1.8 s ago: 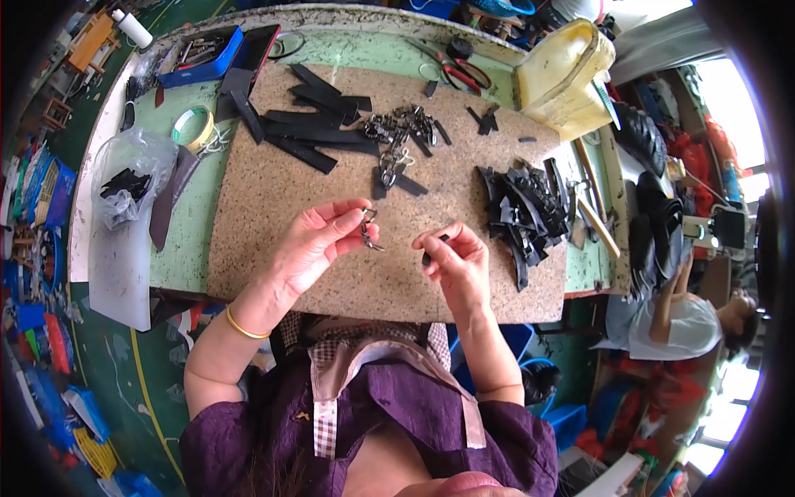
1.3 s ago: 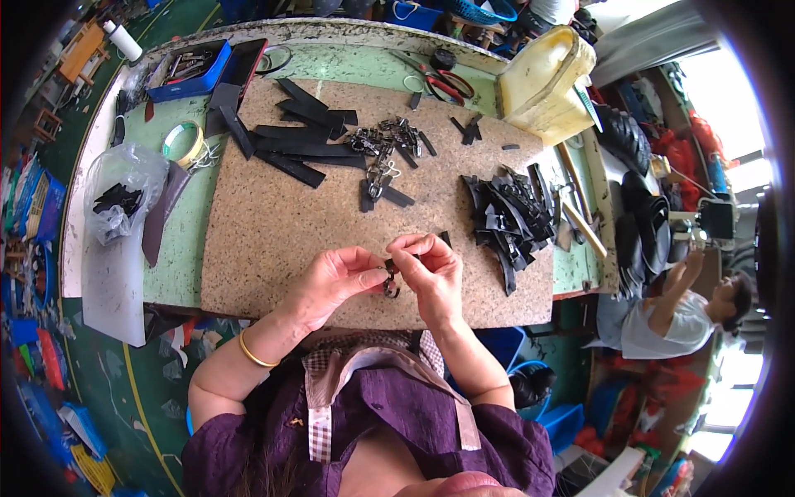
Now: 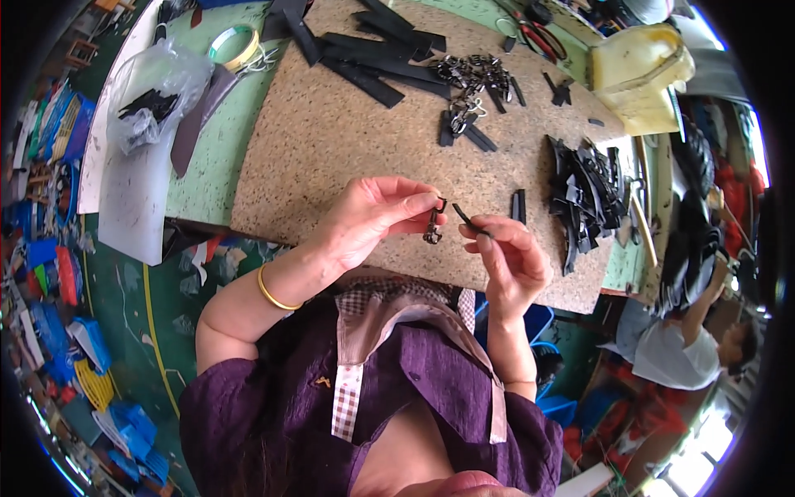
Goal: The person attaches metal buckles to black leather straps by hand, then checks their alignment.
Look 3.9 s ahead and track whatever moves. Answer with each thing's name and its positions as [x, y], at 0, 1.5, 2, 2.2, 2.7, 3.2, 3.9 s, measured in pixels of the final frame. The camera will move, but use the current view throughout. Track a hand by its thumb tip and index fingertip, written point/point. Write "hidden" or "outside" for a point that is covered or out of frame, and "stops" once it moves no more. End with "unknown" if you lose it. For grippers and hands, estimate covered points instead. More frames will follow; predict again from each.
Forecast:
metal chain buckle: [434, 224] hidden [453, 227] [448, 235] [445, 241] [442, 247] hidden
small black leather strip: [467, 219] [460, 213] [473, 219] [458, 221] [412, 226] hidden hidden
wide black leather strap: hidden hidden [383, 77] [343, 125] [393, 217] [398, 222] [401, 225]
left hand: [429, 198]/[436, 197] [437, 213]/[441, 202] [355, 77]/[353, 69] [322, 123]/[322, 120] [379, 199]/[387, 184] [383, 209]/[386, 203] [391, 239]/[399, 207]
right hand: [480, 237]/[482, 229] [464, 222]/[469, 203] [470, 227]/[476, 212] [457, 225]/[462, 210] [415, 232]/[417, 221] [411, 240]/[429, 225] [410, 240]/[417, 222]

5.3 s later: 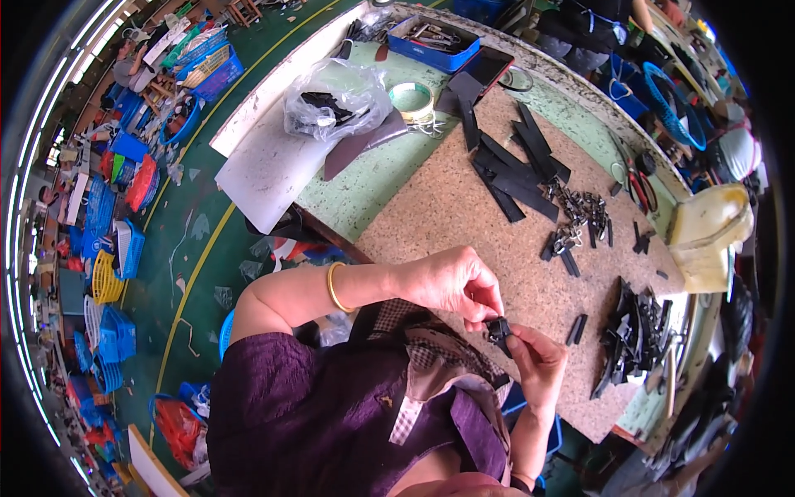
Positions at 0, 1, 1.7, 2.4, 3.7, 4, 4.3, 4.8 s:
metal chain buckle: [499, 333] [551, 305] [516, 314] [531, 334] [535, 342] [530, 338] [535, 340] [544, 345]
small black leather strip: hidden [562, 323] [509, 330] hidden hidden hidden hidden hidden
wide black leather strap: [499, 334] [552, 303] [505, 301] [520, 312] [538, 319] [534, 322] [529, 324] [534, 330]
small black leather strip: [577, 318] [577, 318] [575, 315] [543, 327] [541, 337] hidden hidden hidden
left hand: [487, 319]/[492, 320] [510, 378]/[507, 375] [522, 305]/[525, 302] [535, 326]/[537, 322] [536, 310]/[539, 301] [529, 317]/[534, 307] [518, 328]/[532, 311] [519, 322]/[530, 314]
right hand: [511, 339]/[516, 323] [568, 330]/[578, 320] [573, 327]/[581, 320] [543, 350]/[547, 335] [536, 341]/[559, 331] [531, 340]/[556, 333] [528, 339]/[553, 329] [529, 331]/[540, 327]

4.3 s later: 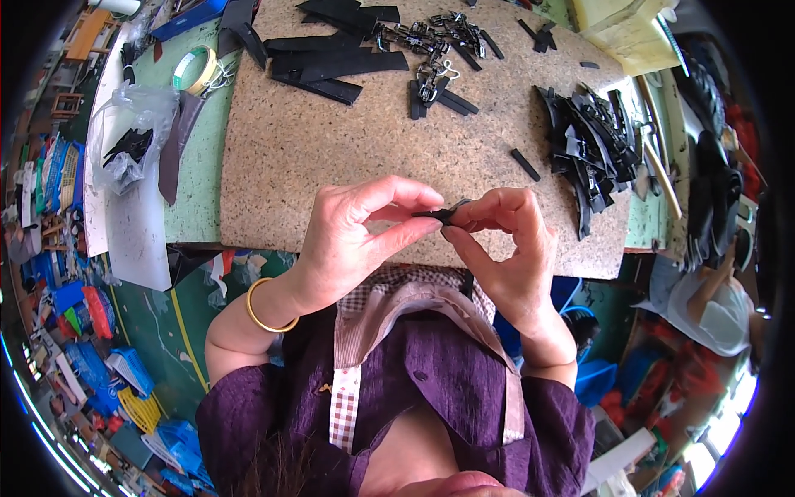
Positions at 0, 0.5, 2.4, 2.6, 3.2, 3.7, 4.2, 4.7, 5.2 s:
metal chain buckle: [459, 232] [475, 232] [452, 252] [498, 201] hidden hidden hidden hidden hidden
wide black leather strap: [440, 216] [450, 221] [446, 244] [490, 195] hidden hidden hidden hidden hidden
metal chain buckle: hidden hidden hidden hidden [383, 112] [386, 163] [428, 203] [428, 188] [439, 182]
small black leather strip: hidden hidden hidden hidden hidden [448, 95] [443, 180] [441, 174] [458, 173]
left hand: [429, 229]/[433, 199] [425, 221]/[430, 207] [402, 186]/[406, 182] [425, 160]/[430, 153] [384, 113]/[382, 104] [376, 141]/[389, 141] [424, 184]/[426, 173] [425, 200]/[423, 183] [418, 156]/[419, 148]
right hand: [452, 232]/[475, 206] [448, 222]/[455, 214] [473, 262]/[462, 260] [531, 226]/[529, 211] [451, 106]/[441, 96] [465, 103]/[464, 95] [450, 200]/[455, 185] [442, 187]/[440, 171] [454, 185]/[455, 165]

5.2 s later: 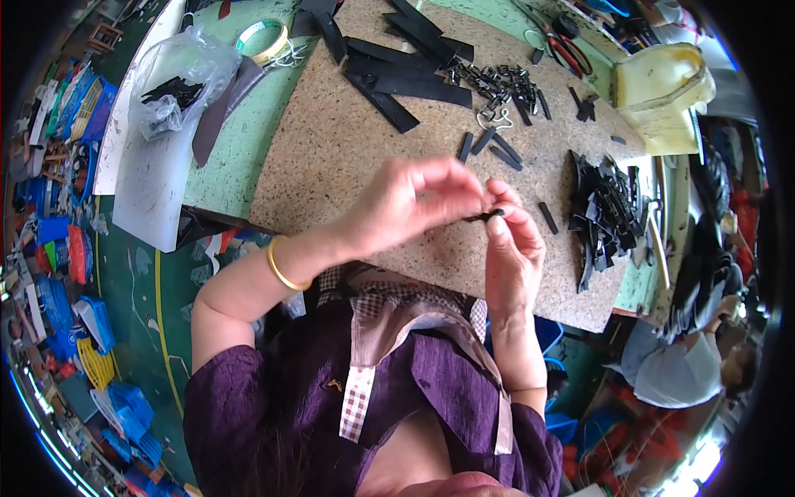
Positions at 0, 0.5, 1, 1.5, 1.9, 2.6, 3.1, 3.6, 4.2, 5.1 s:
metal chain buckle: [478, 217] [501, 251] [495, 252] [489, 252] [484, 252] [468, 269] [457, 280] [458, 273] [461, 206] [424, 214]
small black leather strip: [497, 214] [519, 231] [473, 243] hidden hidden hidden hidden hidden [476, 225] hidden
wide black leather strap: hidden hidden [462, 231] [464, 233] [465, 237] [444, 278] [453, 271] [448, 266] [457, 204] [412, 201]
small black leather strip: [483, 140] [483, 140] [483, 140] [483, 140] [483, 140] [483, 140] [483, 140] [483, 140] [483, 140] [455, 215]
left hand: [467, 190]/[469, 183] [432, 85]/[434, 69] [453, 221]/[458, 212] [453, 235]/[458, 222] [448, 243]/[455, 230] [436, 269]/[447, 262] [431, 248]/[437, 243] [434, 248]/[437, 244] [442, 236]/[463, 236] [426, 203]/[426, 188]
right hand: [491, 223]/[496, 206] [521, 237]/[524, 227] [471, 252]/[496, 233] [466, 253]/[492, 242] [465, 247]/[478, 236] [454, 276]/[457, 270] [466, 273]/[459, 263] [455, 281]/[459, 258] [489, 234]/[490, 221] [465, 221]/[467, 209]

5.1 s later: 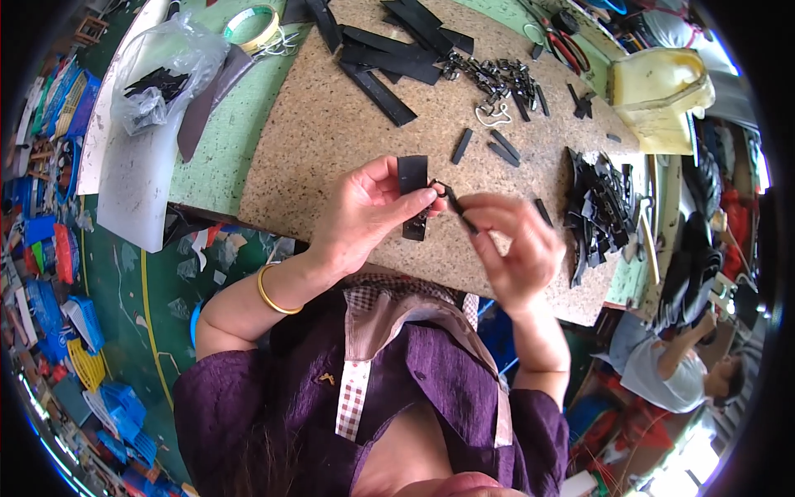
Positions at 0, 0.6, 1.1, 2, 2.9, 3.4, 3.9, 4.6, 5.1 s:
metal chain buckle: [426, 209] [460, 214] [470, 251] [464, 260] [485, 269] [496, 274] [463, 276] hidden hidden
wide black leather strap: [414, 195] [443, 211] [455, 220] [460, 235] [483, 261] [480, 260] [455, 272] [481, 279] [537, 271]
small black leather strip: [460, 211] [476, 207] [479, 238] hidden hidden hidden hidden hidden hidden
left hand: [428, 198]/[428, 182] [451, 224]/[452, 205] [449, 216]/[450, 191] [447, 243]/[447, 227] [452, 259]/[454, 248] [452, 267]/[453, 255] [445, 265]/[454, 260] [476, 278]/[481, 260] [509, 264]/[514, 265]
right hand: [469, 217]/[472, 205] [471, 223]/[476, 212] [476, 247]/[491, 230] [469, 251]/[496, 236] [463, 256]/[478, 246] [473, 259]/[481, 252] [481, 281]/[470, 268] [475, 298]/[479, 286] [559, 294]/[558, 280]

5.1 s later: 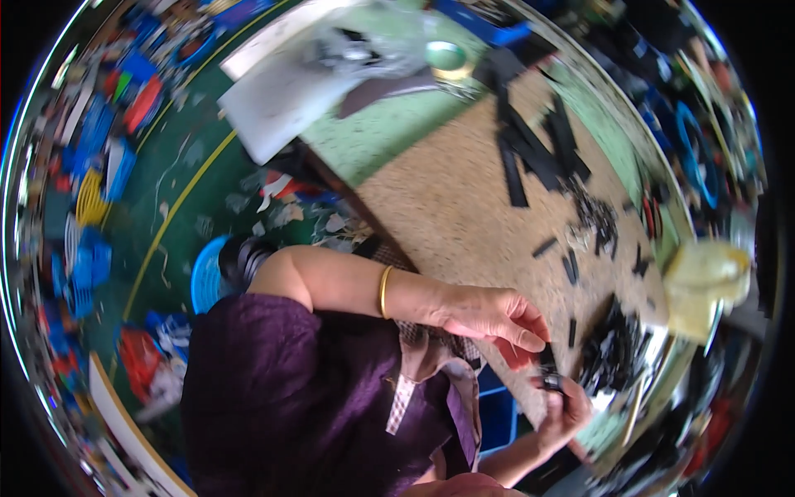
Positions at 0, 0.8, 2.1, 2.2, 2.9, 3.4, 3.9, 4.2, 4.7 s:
green lidded water bottle: hidden hidden [295, 144] [276, 152] [221, 105] [396, 120] [421, 205] [410, 228] [400, 205]
left hand: [538, 347]/[538, 353] [304, 216]/[305, 213] [310, 152]/[293, 146] [293, 160]/[272, 156] [254, 139]/[197, 105] [439, 189]/[390, 81] [420, 266]/[423, 160] [412, 278]/[414, 177] [413, 265]/[397, 161]
right hand: [553, 397]/[556, 388] [324, 216]/[312, 194] [330, 196]/[316, 175] [330, 194]/[316, 171] [220, 114]/[234, 35] [406, 79]/[405, 36] [419, 181]/[480, 146] [440, 245]/[383, 165] [375, 206]/[392, 121]

